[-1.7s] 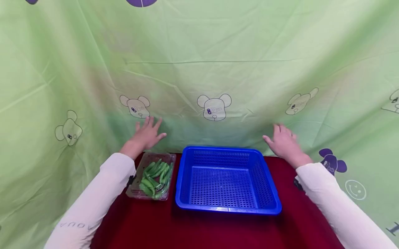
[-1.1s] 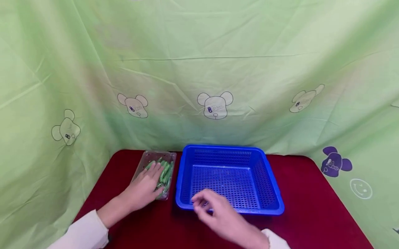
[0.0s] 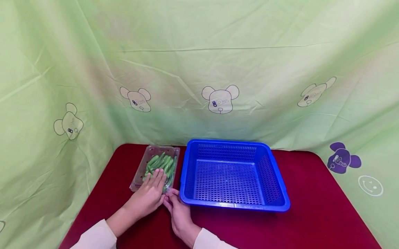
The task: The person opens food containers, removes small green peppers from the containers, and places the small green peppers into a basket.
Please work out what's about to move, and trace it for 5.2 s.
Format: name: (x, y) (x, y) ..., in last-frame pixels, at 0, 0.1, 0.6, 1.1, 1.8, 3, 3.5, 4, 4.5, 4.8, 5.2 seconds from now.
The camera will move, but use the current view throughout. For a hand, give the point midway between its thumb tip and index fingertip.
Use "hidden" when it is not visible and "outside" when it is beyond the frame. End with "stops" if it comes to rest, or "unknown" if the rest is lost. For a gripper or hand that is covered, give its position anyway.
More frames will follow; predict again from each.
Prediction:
clear plastic clamshell container: (156, 169) (157, 169) (156, 168) (156, 168) (156, 169) (146, 176) (146, 170) (144, 172) stops
left hand: (168, 186) (167, 186) (167, 186) (164, 187) (150, 182) (129, 177) (156, 177) (148, 180) stops

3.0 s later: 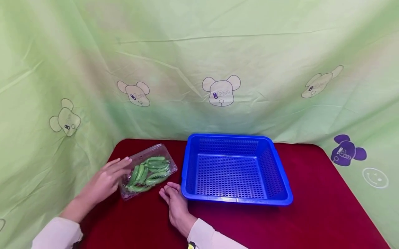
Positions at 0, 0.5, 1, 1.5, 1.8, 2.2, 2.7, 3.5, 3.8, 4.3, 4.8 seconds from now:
clear plastic clamshell container: (147, 172) (146, 166) (144, 168) (144, 167) (144, 167) (144, 169) (142, 178) (151, 175) (153, 175) stops
left hand: (129, 174) (157, 173) (148, 176) (147, 177) (147, 177) (148, 175) (144, 146) (104, 147) (103, 167) (113, 175) (129, 156)

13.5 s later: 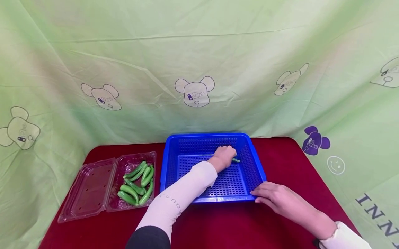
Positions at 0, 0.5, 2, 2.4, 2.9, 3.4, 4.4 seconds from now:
slender curved green pepper: (135, 171) (135, 171) (140, 165) (138, 157) (165, 135) (218, 136) (237, 167)
left hand: (234, 160) (231, 154) (135, 171) (132, 162) (159, 140) (213, 138) (238, 167)

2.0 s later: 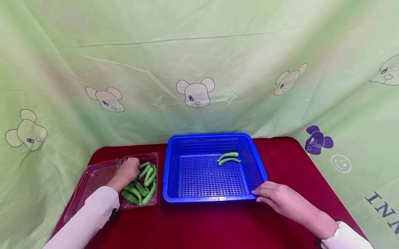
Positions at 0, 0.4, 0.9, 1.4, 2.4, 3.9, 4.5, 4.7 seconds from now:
slender curved green pepper: (143, 165) (141, 157) (166, 135) (218, 135) (238, 167) (229, 166) stops
left hand: (138, 171) (135, 162) (161, 140) (214, 138) (240, 167) (144, 165) (149, 176) (149, 177)

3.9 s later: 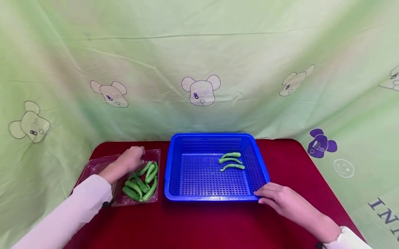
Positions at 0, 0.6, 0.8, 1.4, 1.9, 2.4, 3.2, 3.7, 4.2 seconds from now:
plump light green pepper: (150, 170) (151, 168) (151, 168) (148, 152) (195, 131) (241, 158) (243, 173) (236, 172) (236, 172)
left hand: (145, 162) (150, 172) (150, 173) (149, 155) (197, 134) (241, 158) (248, 173) (235, 163) (159, 161)

